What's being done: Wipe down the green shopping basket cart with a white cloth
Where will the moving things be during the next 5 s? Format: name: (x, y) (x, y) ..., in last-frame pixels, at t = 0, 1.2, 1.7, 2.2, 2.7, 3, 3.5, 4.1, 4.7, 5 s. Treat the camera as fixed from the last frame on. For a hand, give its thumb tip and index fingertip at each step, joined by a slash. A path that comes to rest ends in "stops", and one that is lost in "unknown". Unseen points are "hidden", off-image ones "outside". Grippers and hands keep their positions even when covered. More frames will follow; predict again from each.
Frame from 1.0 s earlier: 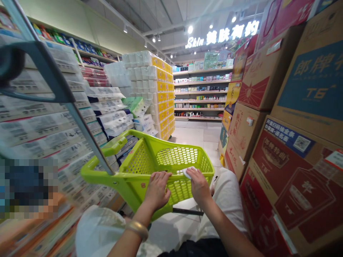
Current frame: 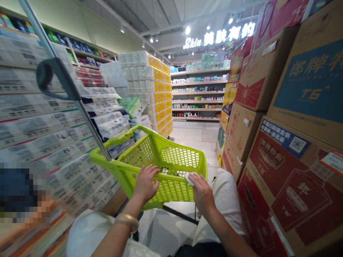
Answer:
white cloth: (189, 178) (179, 189) (179, 192) (176, 192) (175, 191) (179, 196) (184, 196) (190, 188) (185, 190) (177, 193)
left hand: (156, 181)/(162, 171) (160, 191)/(170, 179) (160, 189)/(168, 179) (162, 190)/(169, 179) (162, 190)/(169, 183) (163, 190)/(168, 184) (162, 190)/(167, 184) (162, 186)/(162, 187) (173, 209)/(175, 194) (169, 202)/(172, 198)
right hand: (195, 184)/(186, 176) (187, 195)/(175, 190) (186, 200)/(175, 195) (182, 200)/(171, 196) (182, 199)/(171, 195) (184, 203)/(175, 200) (191, 201)/(181, 199) (196, 195)/(186, 191) (190, 197)/(180, 192) (186, 197)/(175, 192)

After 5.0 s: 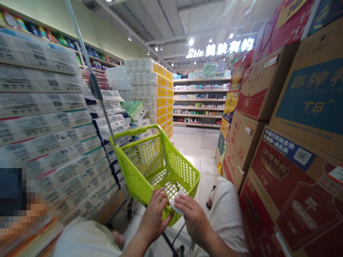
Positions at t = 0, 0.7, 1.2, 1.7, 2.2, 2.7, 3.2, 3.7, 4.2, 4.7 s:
white cloth: (177, 203) (186, 185) (176, 192) (169, 199) (172, 196) (180, 189) (182, 188) (175, 193) (178, 193) (181, 189)
left hand: (169, 212)/(172, 207) (165, 204)/(165, 200) (165, 204)/(166, 200) (165, 205)/(167, 199) (165, 205)/(166, 201) (164, 206)/(165, 202) (164, 207)/(166, 202) (164, 208)/(165, 204) (163, 208)/(162, 206) (160, 208)/(159, 206)
right hand: (186, 208)/(175, 201) (189, 193)/(180, 187) (182, 197)/(172, 193) (176, 203)/(166, 198) (179, 202)/(169, 196) (183, 198)/(172, 192) (184, 197)/(174, 191) (182, 199)/(172, 193) (185, 199)/(174, 192) (186, 196)/(175, 190)

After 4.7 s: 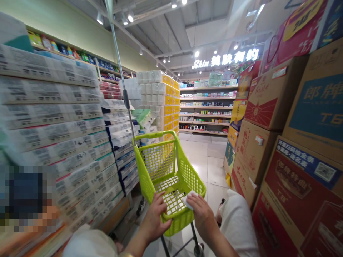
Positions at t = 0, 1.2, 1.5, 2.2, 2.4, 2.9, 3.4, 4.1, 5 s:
green shopping basket cart: (167, 180) (166, 181) (164, 182) (162, 185) (162, 184) (163, 184) stops
white cloth: (189, 200) (191, 200) (188, 195) (178, 211) (181, 199) (179, 206) (178, 212) (180, 203) (181, 201)
left hand: (167, 219)/(166, 218) (177, 223)/(178, 217) (169, 224)/(168, 222) (173, 226)/(172, 227) (173, 226)/(171, 230) (175, 225)/(172, 228) (176, 226)/(173, 227) (177, 226)/(172, 228) (177, 227)/(172, 230)
right hand: (194, 208)/(183, 201) (198, 209)/(188, 204) (194, 205)/(184, 201) (182, 218)/(174, 215) (185, 209)/(176, 205) (184, 216)/(175, 211) (184, 220)/(174, 216) (185, 214)/(175, 211) (186, 210)/(176, 206)

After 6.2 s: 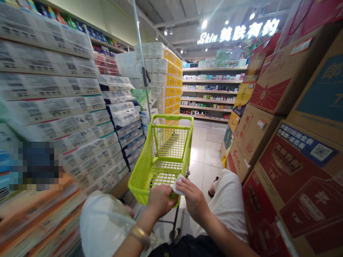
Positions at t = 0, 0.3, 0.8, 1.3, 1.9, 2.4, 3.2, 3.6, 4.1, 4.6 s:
green shopping basket cart: (166, 160) (165, 160) (167, 162) (169, 162) (170, 164) (172, 164) (174, 165) (173, 165) (172, 166) (172, 167)
white cloth: (178, 184) (178, 183) (177, 187) (180, 182) (183, 179) (180, 186) (178, 185) (181, 183) (181, 184) (184, 178)
left hand: (176, 196)/(173, 196) (176, 197)/(171, 199) (176, 200)/(172, 201) (176, 201)/(171, 204) (176, 203)/(171, 206) (177, 203)/(169, 207) (175, 204)/(169, 205) (181, 197)/(178, 198) (178, 199)/(176, 202) (176, 200)/(175, 203)
right hand: (183, 190)/(174, 186) (183, 189)/(174, 186) (182, 191)/(173, 189) (186, 187)/(176, 184) (187, 186)/(178, 184) (184, 194)/(174, 189) (184, 190)/(173, 188) (187, 187)/(177, 184) (187, 189)/(177, 186) (188, 185)/(178, 181)

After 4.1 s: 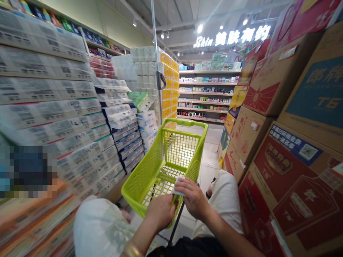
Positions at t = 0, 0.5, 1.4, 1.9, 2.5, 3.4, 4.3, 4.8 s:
green shopping basket cart: (169, 168) (168, 170) (167, 171) (167, 171) (167, 171) (166, 172) (165, 172) (161, 173)
white cloth: (178, 186) (181, 180) (182, 178) (177, 183) (176, 183) (178, 180) (180, 174) (172, 182)
left hand: (175, 202)/(173, 205) (173, 202)/(172, 206) (171, 203)/(170, 206) (170, 203)/(168, 207) (168, 205)/(167, 208) (168, 206)/(167, 210) (163, 206)/(162, 208) (166, 199)/(166, 197)
right hand: (184, 191)/(174, 188) (185, 188)/(174, 184) (184, 186)/(174, 181) (182, 191)/(171, 186) (180, 191)/(169, 188) (182, 188)/(171, 185) (183, 179)/(173, 176) (178, 188)/(167, 184)

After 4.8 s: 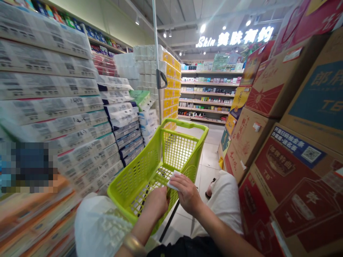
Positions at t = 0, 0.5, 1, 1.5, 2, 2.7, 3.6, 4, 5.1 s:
green shopping basket cart: (163, 172) (163, 172) (165, 173) (169, 173) (171, 173) stops
white cloth: (174, 181) (169, 186) (170, 187) (174, 184) (185, 176) (178, 183) stops
left hand: (167, 198)/(167, 196) (163, 199)/(163, 198) (161, 204)/(163, 201) (164, 203)/(167, 199) stops
right hand: (179, 187)/(168, 182) (172, 193)/(161, 188) (175, 193)/(164, 187) (178, 191)/(167, 186) (186, 185)/(175, 179) (182, 189)/(171, 185) (185, 187)/(173, 182) stops

